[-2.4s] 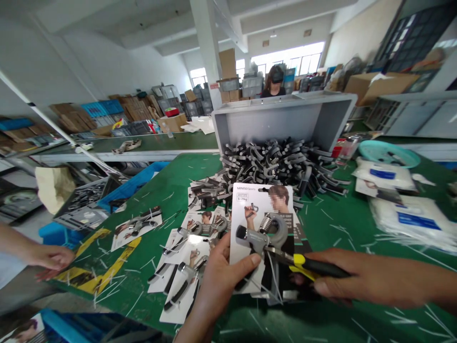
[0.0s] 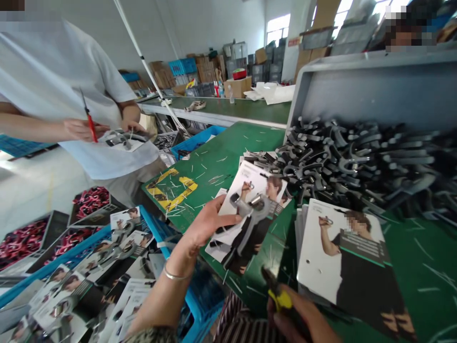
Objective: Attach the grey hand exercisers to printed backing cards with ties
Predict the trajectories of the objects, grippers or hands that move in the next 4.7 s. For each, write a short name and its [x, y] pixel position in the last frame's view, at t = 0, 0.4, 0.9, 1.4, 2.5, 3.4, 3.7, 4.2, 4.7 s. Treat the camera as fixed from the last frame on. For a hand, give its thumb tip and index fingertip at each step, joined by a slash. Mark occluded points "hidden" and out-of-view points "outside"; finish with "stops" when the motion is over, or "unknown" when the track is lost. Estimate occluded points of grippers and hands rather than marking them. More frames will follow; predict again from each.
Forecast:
yellow and black cutting pliers: hidden [273, 267] [245, 288] [203, 320] [422, 287] [427, 288] [427, 288] [427, 288] hidden
grey hand exerciser tied to a printed card: [247, 215] [252, 235] [223, 245] outside hidden hidden hidden hidden hidden
printed backing card: [350, 267] [350, 267] hidden hidden [355, 268] [353, 265] [351, 265] [354, 266] [374, 258]
white zip tie: hidden hidden hidden hidden hidden hidden hidden outside [416, 258]
stack of printed backing cards: [346, 274] [346, 274] [346, 274] hidden [345, 272] [345, 271] [345, 271] [349, 272] [362, 269]
left hand: [246, 220]/[244, 206] [252, 263]/[248, 234] [215, 251]/[209, 226] [119, 298]/[116, 296] [341, 242]/[310, 210] [343, 241]/[313, 213] [346, 241]/[313, 213] [336, 236]/[318, 210] [351, 254]/[367, 254]

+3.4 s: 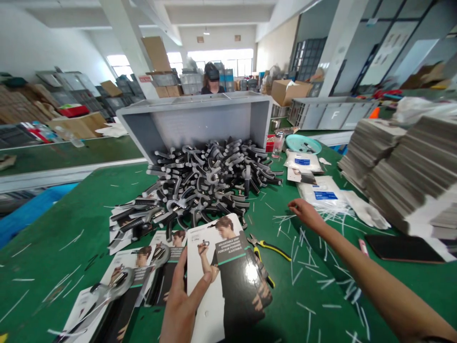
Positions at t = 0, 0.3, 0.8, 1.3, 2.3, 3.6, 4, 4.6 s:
printed backing card: [224, 278] [224, 278] [224, 279] [217, 275] [184, 285] stops
white zip tie: hidden hidden [278, 198] [232, 253] [200, 227] [195, 269] [188, 267] [179, 265]
left hand: [209, 263]/[189, 247] [210, 263]/[189, 247] [201, 266]/[185, 245] [203, 286]/[211, 277] [156, 278]/[161, 262] [163, 283]/[163, 263] unknown
right hand: [288, 211]/[287, 210] [287, 214]/[287, 211] [283, 203]/[283, 206] [229, 267]/[226, 267] [187, 242]/[190, 244] [179, 276]/[176, 278] [178, 274]/[177, 277] [179, 266]/[178, 267]

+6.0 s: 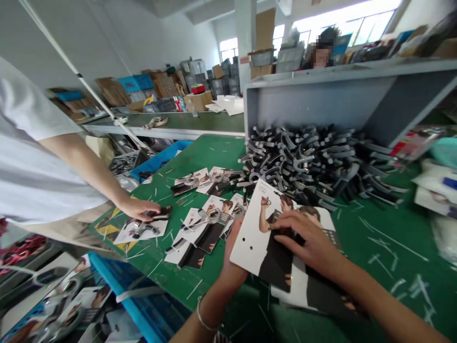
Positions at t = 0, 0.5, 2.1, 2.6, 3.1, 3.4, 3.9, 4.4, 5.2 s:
printed backing card: [266, 235] [284, 239] [305, 252] [305, 252] [292, 247] [289, 257] stops
white zip tie: hidden hidden [377, 219] [305, 236] [345, 225] [299, 210] [283, 224] [264, 231] [260, 230]
left hand: [263, 233]/[254, 218] [268, 242]/[257, 226] unknown
right hand: [279, 236]/[274, 230] [321, 220]/[313, 217] [386, 220]/[382, 220] [308, 236]/[302, 238] [318, 227]/[315, 228] [282, 214]/[278, 217] [268, 226]/[265, 227] [264, 225]/[258, 213] [261, 224]/[257, 226]

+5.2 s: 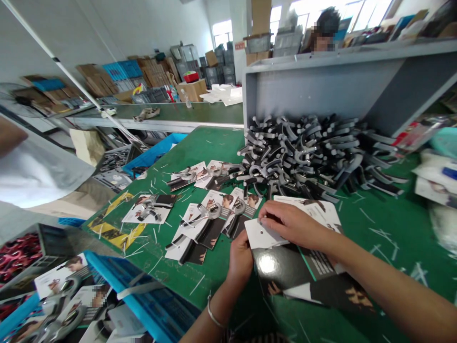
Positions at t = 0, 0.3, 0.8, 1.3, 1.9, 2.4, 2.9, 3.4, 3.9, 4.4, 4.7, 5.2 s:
printed backing card: [294, 250] [295, 252] [303, 254] [341, 253] [341, 253] [341, 253] [341, 253] [341, 253] [341, 253] [341, 253] [334, 257] [318, 253]
grey hand exerciser: hidden hidden hidden hidden [360, 186] [324, 251] [321, 252] [318, 248] [319, 248] [314, 239] [316, 249] [307, 242]
white zip tie: [264, 225] [265, 226] [280, 235] [322, 285] [322, 285] [322, 285] [322, 285] [322, 285] [322, 285] hidden hidden hidden
left hand: [264, 238]/[264, 228] [263, 236]/[256, 224] [261, 222]/[259, 215] [284, 261]/[269, 239] [293, 218]/[289, 185] [292, 236]/[302, 228] [319, 236]/[323, 235] [316, 231]/[321, 233] [318, 238]/[323, 240] [334, 274]/[335, 281] [313, 287]/[297, 253] [276, 266]/[282, 261]
right hand: [265, 219]/[261, 222] [268, 226]/[262, 228] [292, 209]/[288, 211] [311, 185]/[313, 182] [407, 206]/[395, 215] [367, 259]/[362, 259] [320, 239]/[323, 245] [320, 246]/[318, 254] [319, 241]/[317, 250] [319, 234]/[315, 218] [332, 253]/[324, 248] [313, 283]/[313, 289]

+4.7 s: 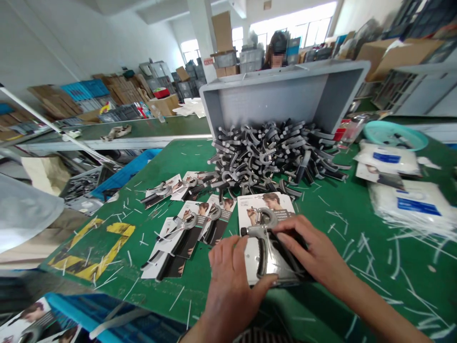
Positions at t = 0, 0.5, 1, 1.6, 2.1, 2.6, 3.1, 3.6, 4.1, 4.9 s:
yellow and black cutting pliers: [322, 246] [322, 246] [322, 246] [322, 246] [322, 246] [322, 246] [311, 236] [327, 227] [306, 263] [304, 262]
printed backing card: [271, 238] [267, 239] [267, 239] [267, 239] [267, 239] [267, 235] [261, 238] [242, 238] [251, 227] [262, 224]
grey hand exerciser: [267, 236] [263, 232] [266, 234] [269, 234] [269, 233] [263, 229] [261, 233] [241, 234] [253, 229] [266, 233]
white zip tie: hidden hidden [259, 251] [261, 252] [256, 252] [251, 254] [238, 254] [225, 254] [238, 262] hidden
left hand: [268, 270]/[253, 243] [237, 258]/[243, 252] [253, 254]/[257, 251] [255, 255]/[256, 245] [255, 257]/[260, 242] [248, 258]/[249, 246] [248, 242]/[240, 227] [230, 239]/[221, 228] [243, 236]/[230, 216] [253, 246]/[245, 216]
right hand: [278, 237]/[273, 234] [269, 266]/[269, 272] [269, 255]/[266, 255] [272, 256]/[274, 263] [262, 258]/[261, 258] [262, 264]/[262, 270] [312, 254]/[314, 235] [324, 221]/[319, 232] [317, 278]/[301, 277] [298, 277]/[303, 287]

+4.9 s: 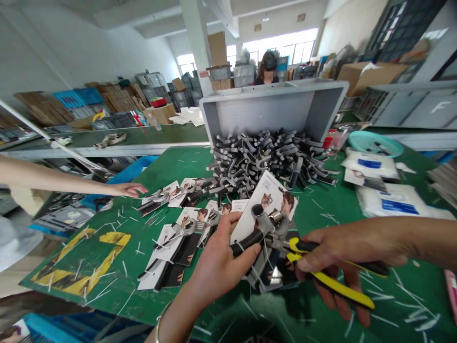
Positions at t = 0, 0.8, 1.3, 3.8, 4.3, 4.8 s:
yellow and black cutting pliers: [303, 255] [298, 254] [269, 279] [269, 224] [269, 224] [275, 224]
printed backing card: [263, 224] [264, 227] [233, 203] hidden hidden hidden
grey hand exerciser: [268, 232] [266, 227] [230, 202] hidden hidden hidden
white zip tie: hidden [251, 265] [227, 235] hidden hidden hidden
stack of printed backing cards: [275, 259] [275, 259] [275, 259] [275, 259] [278, 244] [281, 234]
left hand: [257, 245]/[247, 217] [249, 230]/[239, 215] [218, 218]/[214, 208] [131, 319]/[115, 308] [253, 233]/[239, 218] [265, 235]/[246, 220]
right hand: [299, 270]/[304, 279] [295, 281]/[310, 296] [274, 293]/[248, 309] outside [344, 253]/[332, 247] [282, 236]/[279, 205]

